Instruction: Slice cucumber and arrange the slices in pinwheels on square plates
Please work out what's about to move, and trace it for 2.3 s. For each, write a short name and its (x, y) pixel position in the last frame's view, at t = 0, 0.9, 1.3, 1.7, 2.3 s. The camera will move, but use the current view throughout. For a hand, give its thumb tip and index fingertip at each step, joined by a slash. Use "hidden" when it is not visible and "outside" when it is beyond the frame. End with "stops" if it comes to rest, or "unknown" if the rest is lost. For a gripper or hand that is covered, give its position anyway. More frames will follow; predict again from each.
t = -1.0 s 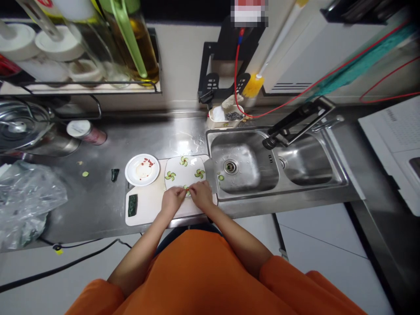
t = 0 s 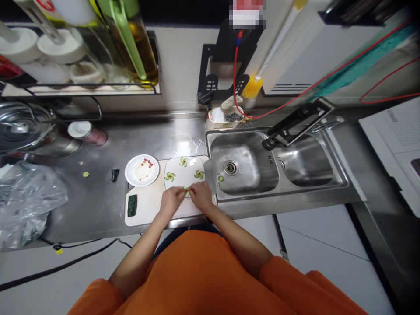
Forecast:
left hand: (184, 191)/(186, 192) (170, 189)/(167, 186) (173, 190)/(170, 185) (174, 191)/(170, 186) (170, 188)/(165, 184)
right hand: (190, 189)/(190, 191) (207, 189)/(204, 183) (208, 187)/(204, 181) (209, 186)/(204, 180) (206, 182)/(204, 175)

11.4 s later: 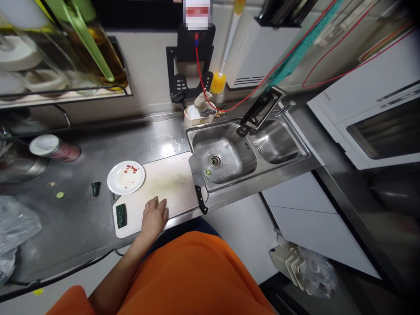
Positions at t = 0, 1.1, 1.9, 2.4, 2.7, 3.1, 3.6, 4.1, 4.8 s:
empty square white plate: hidden (267, 203) (166, 142) stops
black-handled kitchen knife: (198, 184) (198, 184) (198, 184) (198, 184) (198, 184) (198, 184) (198, 184) (202, 178) (184, 183)
long dark green cucumber piece: (121, 215) (121, 215) (121, 215) (121, 215) (121, 215) (121, 215) (124, 211) (163, 196) (171, 192)
left hand: (165, 208)/(165, 199) (167, 202)/(167, 196) (167, 198)/(167, 194) (167, 198)/(167, 194) (167, 197)/(167, 193) (167, 197)/(167, 193) (132, 207)/(119, 207) (166, 196)/(163, 190) (175, 192)/(174, 186)

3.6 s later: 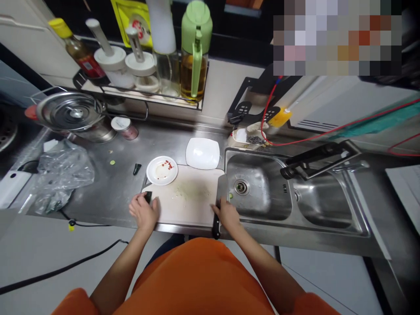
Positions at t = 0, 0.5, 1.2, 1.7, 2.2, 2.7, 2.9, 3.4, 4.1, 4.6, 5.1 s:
black-handled kitchen knife: (219, 201) (225, 202) (207, 200) (204, 198) (207, 206) (207, 208) (208, 209) (207, 207) (205, 201) (201, 199) (209, 209)
long dark green cucumber piece: (148, 199) (183, 202) (192, 201) stops
left hand: (155, 198)/(146, 193) (186, 203)/(185, 196) (194, 203)/(196, 198) stops
right hand: (213, 205)/(220, 202) (224, 213)/(226, 207) (213, 220)/(210, 211) (213, 214)/(206, 208) (218, 226)/(210, 217) (218, 228)/(210, 217) (218, 229)/(210, 219) (217, 227)/(210, 219) (214, 217)/(208, 215) (211, 216)/(204, 211) (219, 227)/(211, 221)

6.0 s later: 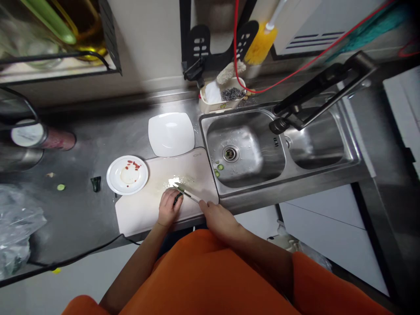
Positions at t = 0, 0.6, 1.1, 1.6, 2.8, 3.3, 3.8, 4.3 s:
black-handled kitchen knife: (194, 198) (186, 190) (193, 194) (195, 200) (184, 191) (192, 194) (194, 201) (191, 197)
right hand: (210, 211)/(203, 209) (200, 203)/(194, 200) (210, 210)/(201, 202) (211, 214)/(204, 210) (199, 202)/(192, 199) (209, 209)/(201, 203) (209, 213)/(202, 209) (207, 210)/(200, 208)

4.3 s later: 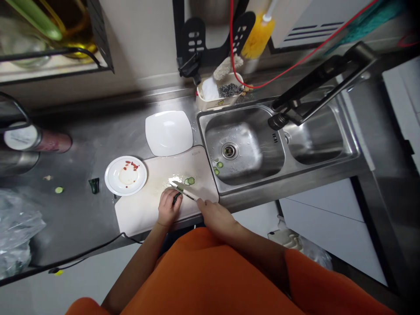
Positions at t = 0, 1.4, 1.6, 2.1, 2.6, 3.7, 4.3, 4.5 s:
black-handled kitchen knife: (191, 196) (195, 201) (194, 201) (191, 196) (184, 191) (193, 199) (187, 193) (183, 190)
right hand: (207, 208)/(200, 206) (210, 213)/(203, 209) (210, 213)/(203, 209) (207, 211)/(200, 207) (198, 202)/(192, 199) (208, 211)/(202, 208) (201, 204)/(195, 203) (197, 201)/(192, 200)

